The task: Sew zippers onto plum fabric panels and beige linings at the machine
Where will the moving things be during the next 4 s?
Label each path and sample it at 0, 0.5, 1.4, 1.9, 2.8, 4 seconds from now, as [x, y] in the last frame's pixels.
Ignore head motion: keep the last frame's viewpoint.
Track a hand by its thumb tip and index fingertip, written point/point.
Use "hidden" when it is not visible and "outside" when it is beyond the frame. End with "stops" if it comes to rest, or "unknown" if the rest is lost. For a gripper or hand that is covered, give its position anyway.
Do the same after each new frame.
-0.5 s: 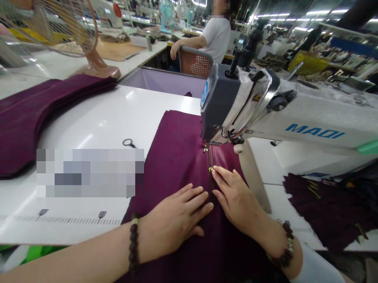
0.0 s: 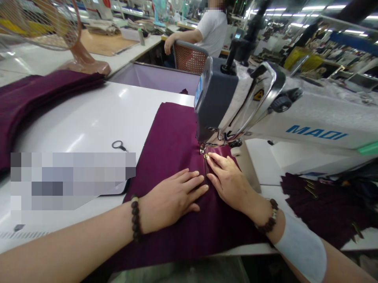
plum fabric panel with zipper and beige lining: [192, 185] [189, 167] [188, 163] [189, 160] [188, 159] [188, 148]
left hand: [201, 206]/[208, 188] [200, 188]/[206, 172] [206, 196]/[209, 173] [204, 195]/[208, 172] [204, 195]/[207, 169] [203, 175]/[205, 157]
right hand: [210, 173]/[206, 158] [209, 160]/[205, 151] [211, 162]/[204, 151] [210, 162]/[206, 152] [207, 160]/[205, 156] [213, 153]/[208, 155]

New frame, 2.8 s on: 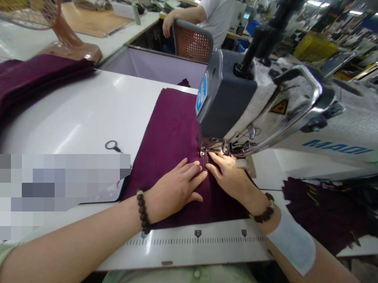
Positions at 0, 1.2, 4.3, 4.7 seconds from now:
plum fabric panel with zipper and beige lining: [188, 161] [188, 149] [240, 167] [240, 169]
left hand: [203, 201]/[207, 174] [203, 179]/[205, 159] [195, 161]/[198, 159] [207, 165]/[205, 156]
right hand: [207, 164]/[205, 158] [214, 155]/[208, 156] [207, 207]/[204, 181] [205, 195]/[204, 168]

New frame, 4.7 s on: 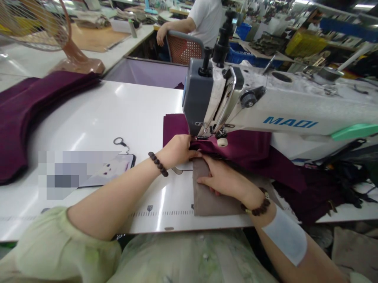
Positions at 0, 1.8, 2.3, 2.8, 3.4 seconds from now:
plum fabric panel with zipper and beige lining: [227, 153] [224, 152] [229, 152] [217, 158] [212, 160]
left hand: [199, 153]/[197, 145] [199, 155]/[198, 161] [197, 157]/[195, 157] [196, 165]/[193, 157] [197, 175]/[193, 153]

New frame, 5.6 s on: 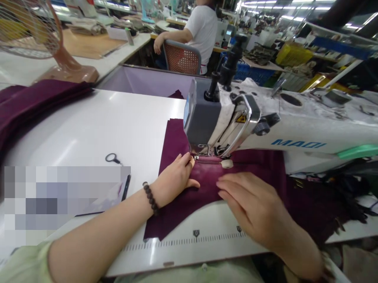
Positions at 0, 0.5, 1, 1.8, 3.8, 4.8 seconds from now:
plum fabric panel with zipper and beige lining: [213, 177] [212, 177] [212, 175] [210, 176] [222, 203] [208, 204]
left hand: [198, 187]/[195, 161] [199, 186]/[196, 162] [199, 186]/[195, 161] [200, 186]/[198, 159] [191, 173]/[194, 170] [197, 205]/[198, 170]
right hand: [229, 197]/[220, 194] [203, 176]/[200, 161] [203, 176]/[200, 160] [203, 175]/[198, 165] [220, 193]/[206, 188] [205, 187]/[198, 171]

